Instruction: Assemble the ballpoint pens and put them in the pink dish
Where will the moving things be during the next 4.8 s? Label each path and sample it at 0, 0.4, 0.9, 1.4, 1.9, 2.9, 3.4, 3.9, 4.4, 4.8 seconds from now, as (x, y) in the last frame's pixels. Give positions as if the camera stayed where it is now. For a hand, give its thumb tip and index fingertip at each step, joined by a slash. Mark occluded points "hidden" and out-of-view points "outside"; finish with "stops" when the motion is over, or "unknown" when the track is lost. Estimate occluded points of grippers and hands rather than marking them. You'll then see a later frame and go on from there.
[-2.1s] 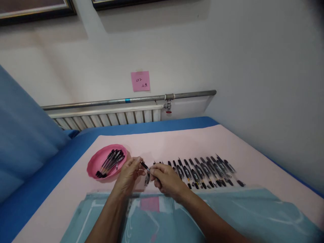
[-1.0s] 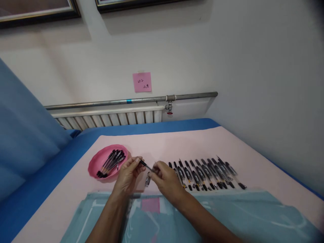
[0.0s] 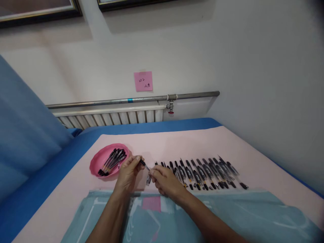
clear pen barrel with black grip: (148, 169) (150, 170) (159, 159) (148, 171) (150, 170) (151, 164) (105, 152) (109, 160) hidden hidden
clear pen cap with black clip: (149, 179) (149, 179) (148, 174) (134, 159) (134, 158) (145, 157) (107, 147) hidden hidden hidden
clear pen barrel with black grip: hidden hidden (161, 176) (161, 176) (161, 176) (161, 176) (161, 176) (161, 176) (161, 176) (153, 171)
left hand: (141, 157)/(141, 158) (143, 158)/(145, 159) (150, 176)/(147, 172) (133, 157)/(132, 154) (134, 156)/(133, 154) (151, 161)/(151, 160) (106, 151)/(108, 148) (127, 156)/(128, 155) (161, 168)/(157, 173) (157, 163)/(156, 168)
right hand: (150, 171)/(151, 176) (152, 168)/(154, 174) (160, 160)/(162, 166) (150, 173)/(152, 179) (152, 171)/(154, 177) (153, 168)/(150, 168) (155, 167)/(153, 164) (175, 156)/(172, 154) (186, 158)/(182, 157) (185, 159)/(181, 158)

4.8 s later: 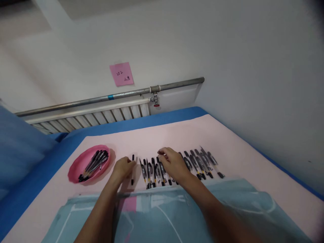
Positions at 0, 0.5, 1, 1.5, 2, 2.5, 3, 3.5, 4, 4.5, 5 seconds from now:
clear pen barrel with black grip: (133, 169) (154, 155) (154, 155) (146, 163) (146, 164) (146, 164) (146, 163) (146, 163) (146, 163) (153, 158) (150, 165)
thin black ink refill: (143, 171) (143, 171) (133, 170) (128, 156) (124, 153) (125, 153) (124, 153) (123, 153) (134, 156) (146, 151) (142, 157)
small silver pen tip: hidden (132, 177) (132, 177) (132, 177) (132, 177) (132, 177) (132, 177) (132, 177) (132, 177) (132, 168) (132, 161)
left hand: (135, 161)/(135, 166) (137, 158)/(136, 162) (134, 164)/(131, 168) (126, 153)/(125, 154) (121, 150)/(120, 151) (122, 150)/(121, 151) (122, 150)/(121, 151) (121, 150)/(120, 151) (132, 155)/(133, 156) (139, 180)/(144, 181) (137, 169)/(138, 168)
right hand: (159, 155)/(156, 155) (154, 158)/(151, 153) (155, 158)/(152, 153) (148, 163)/(144, 162) (146, 165)/(143, 166) (147, 165)/(143, 167) (147, 165)/(144, 166) (147, 165)/(143, 166) (146, 165)/(143, 166) (149, 160)/(149, 159) (147, 162)/(145, 163)

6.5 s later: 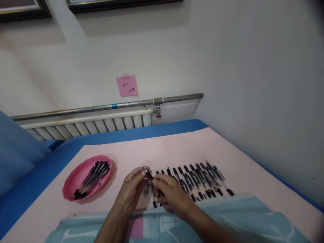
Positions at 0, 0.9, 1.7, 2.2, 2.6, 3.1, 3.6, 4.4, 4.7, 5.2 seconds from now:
clear pen barrel with black grip: (154, 180) (154, 181) (154, 182) (154, 184) (162, 174) (150, 184) (151, 184) (156, 184) (145, 175) (79, 176)
small silver pen tip: (145, 169) (145, 172) hidden hidden (153, 160) hidden hidden hidden hidden hidden
clear pen cap with black clip: (146, 189) (146, 189) (146, 189) (146, 189) (146, 184) (134, 169) (136, 169) (147, 174) (139, 163) hidden
left hand: (146, 170)/(148, 168) (145, 168)/(148, 167) (147, 171)/(149, 172) (146, 171)/(147, 172) (144, 188)/(144, 186) (134, 169)/(133, 169) (136, 169)/(135, 169) (151, 175)/(147, 178) (140, 169)/(140, 165) (86, 168)/(84, 163)
right hand: (154, 180)/(154, 187) (153, 181)/(151, 186) (153, 182)/(151, 188) (152, 180)/(153, 185) (159, 171)/(159, 175) (151, 185)/(149, 190) (152, 185)/(150, 189) (156, 187)/(151, 174) (151, 183)/(148, 170) (153, 183)/(149, 175)

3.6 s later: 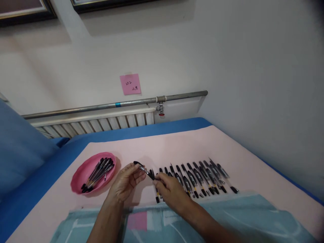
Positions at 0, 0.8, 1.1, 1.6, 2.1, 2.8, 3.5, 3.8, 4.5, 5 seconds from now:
clear pen barrel with black grip: (154, 180) (159, 180) (149, 171) (86, 171) (91, 169) hidden hidden hidden hidden hidden
clear pen cap with black clip: (140, 165) (151, 170) (143, 160) hidden hidden hidden hidden hidden hidden hidden
clear pen barrel with black grip: (156, 192) (156, 192) (156, 192) (156, 192) (156, 192) (156, 192) (145, 184) (160, 172) (167, 169) (161, 175)
thin black ink refill: (156, 184) (156, 184) (156, 184) (156, 184) (156, 184) (156, 184) (156, 184) (153, 182) (148, 177) (138, 165)
left hand: (140, 165)/(138, 165) (154, 171)/(151, 174) (144, 165)/(143, 161) (92, 164)/(90, 159) (127, 165)/(130, 165) (114, 161)/(113, 162) (147, 178)/(146, 181) (159, 174)/(160, 175) (151, 178)/(147, 179) (140, 165)/(139, 168)
right hand: (156, 181)/(154, 185) (159, 183)/(154, 171) (154, 179)/(152, 167) (157, 179)/(153, 172) (160, 175)/(157, 172) (162, 175)/(157, 173) (164, 174)/(159, 171) (160, 176)/(156, 170) (168, 171)/(162, 166) (162, 175)/(158, 175)

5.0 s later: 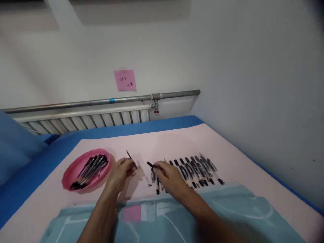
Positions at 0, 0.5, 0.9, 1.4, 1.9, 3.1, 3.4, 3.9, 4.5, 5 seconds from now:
clear pen barrel with black grip: (155, 169) (150, 171) (150, 171) (150, 171) (150, 171) (150, 171) (150, 171) (151, 170) (150, 171) (160, 164)
thin black ink refill: (133, 161) (131, 159) (130, 159) (131, 159) (131, 160) (131, 160) (131, 159) (132, 159) (136, 163) (152, 157)
left hand: (135, 160)/(133, 164) (128, 156)/(127, 158) (129, 156)/(127, 158) (129, 157)/(127, 158) (129, 157)/(127, 159) (129, 157)/(127, 159) (134, 159)/(133, 157) (141, 162)/(141, 162) (135, 158)/(138, 160) (146, 178)/(149, 178)
right hand: (156, 169)/(152, 170) (153, 172)/(149, 175) (154, 172)/(150, 174) (154, 173)/(150, 174) (154, 173)/(149, 173) (154, 173)/(150, 173) (154, 173)/(149, 173) (155, 171)/(150, 171) (154, 173)/(149, 173) (159, 165)/(156, 163)

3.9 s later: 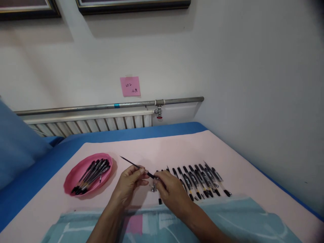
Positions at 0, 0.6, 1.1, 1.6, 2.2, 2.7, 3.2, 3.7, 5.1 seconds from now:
clear pen barrel with black grip: (155, 178) (154, 179) (162, 171) (162, 172) (154, 179) stops
thin black ink refill: (135, 165) (139, 170) (155, 163) (155, 165) (146, 173) hidden hidden hidden hidden
small silver pen tip: (152, 190) (152, 190) (152, 190) (147, 179) (141, 167) (147, 168) (148, 169) (149, 172) (148, 169)
left hand: (145, 169)/(144, 168) (138, 164)/(141, 166) (148, 185)/(151, 185) (150, 189)/(152, 191) (140, 168)/(139, 166) (146, 169)/(145, 167) (149, 170)/(148, 169) (148, 169)/(149, 169) (148, 169)/(151, 169)
right hand: (158, 179)/(152, 179) (157, 181)/(152, 181) (162, 173)/(159, 170) (162, 173)/(158, 171) (155, 181)/(151, 182) stops

